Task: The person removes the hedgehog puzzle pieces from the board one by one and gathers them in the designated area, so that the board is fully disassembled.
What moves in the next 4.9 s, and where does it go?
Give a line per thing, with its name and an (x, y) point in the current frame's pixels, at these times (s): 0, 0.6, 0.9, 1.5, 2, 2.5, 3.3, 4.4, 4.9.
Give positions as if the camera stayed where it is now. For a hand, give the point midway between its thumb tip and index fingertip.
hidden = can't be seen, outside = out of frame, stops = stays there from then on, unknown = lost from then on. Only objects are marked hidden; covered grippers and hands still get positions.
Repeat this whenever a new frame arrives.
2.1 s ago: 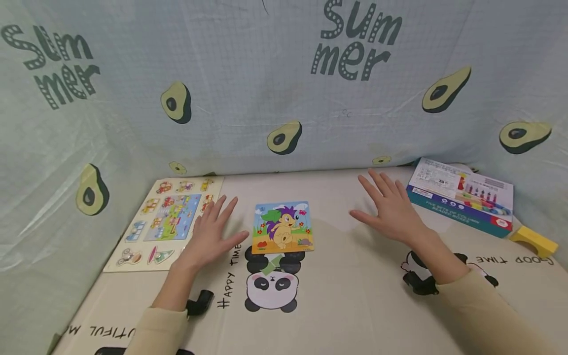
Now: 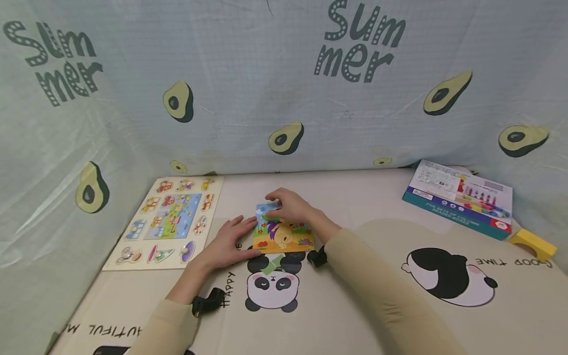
blue sky and green leaf corner puzzle piece: (264, 212) (264, 212) (264, 212) (266, 212) (265, 211) (266, 211) (268, 209) (304, 195) (318, 198)
right hand: (262, 207) (261, 213) (261, 213) (262, 212) (260, 211) (262, 205) (265, 204) (297, 190) (312, 193)

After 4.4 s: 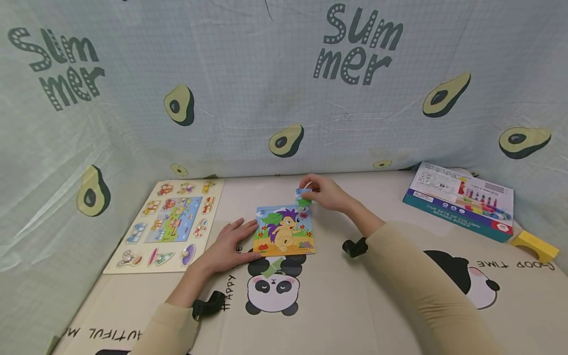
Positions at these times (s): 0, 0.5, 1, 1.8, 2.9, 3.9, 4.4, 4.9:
blue sky and green leaf corner puzzle piece: (304, 197) (318, 200) stops
right hand: (297, 193) (312, 195) (316, 196) (313, 201) (314, 205) (288, 201) (279, 212) (278, 216)

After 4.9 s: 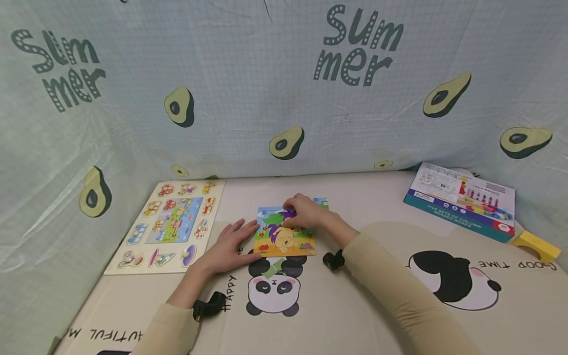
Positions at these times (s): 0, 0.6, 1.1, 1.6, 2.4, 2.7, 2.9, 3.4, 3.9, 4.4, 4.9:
green leaf and purple spikes puzzle piece: (284, 214) (285, 214) (283, 213) (281, 213) (299, 201) (313, 197) (323, 196) (337, 199) stops
right hand: (279, 216) (279, 216) (276, 215) (278, 210) (296, 198) (310, 194) (320, 193) (335, 196) (339, 197) (337, 201) (338, 203)

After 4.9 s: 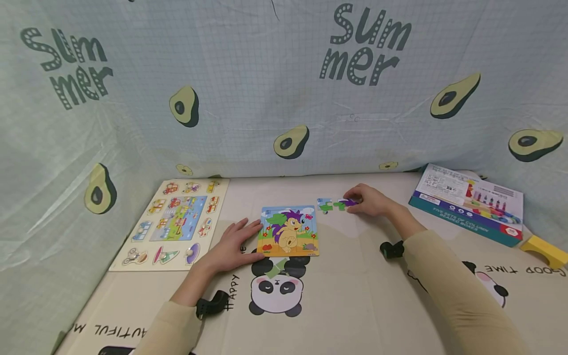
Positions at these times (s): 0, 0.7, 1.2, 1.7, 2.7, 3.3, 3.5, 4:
right hand: (342, 204) (341, 201) (325, 198) (305, 205) (297, 216) (297, 214) (297, 211) (297, 207)

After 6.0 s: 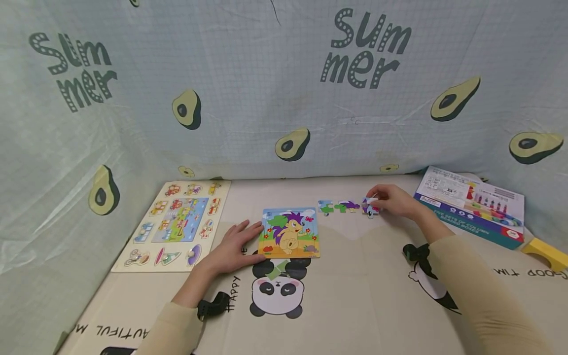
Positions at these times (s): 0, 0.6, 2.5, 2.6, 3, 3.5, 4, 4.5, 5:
right hand: (365, 201) (366, 201) (356, 197) (351, 196) (325, 199) (294, 206) (278, 211) (269, 219) (268, 226)

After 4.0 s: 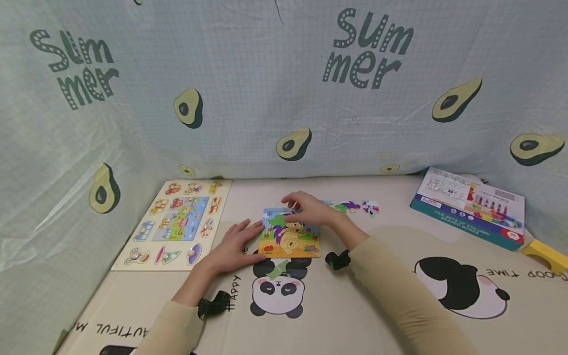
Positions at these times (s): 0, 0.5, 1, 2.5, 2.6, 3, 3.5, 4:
right hand: (279, 211) (269, 219) (269, 226) (270, 229) (270, 228) (270, 227) stops

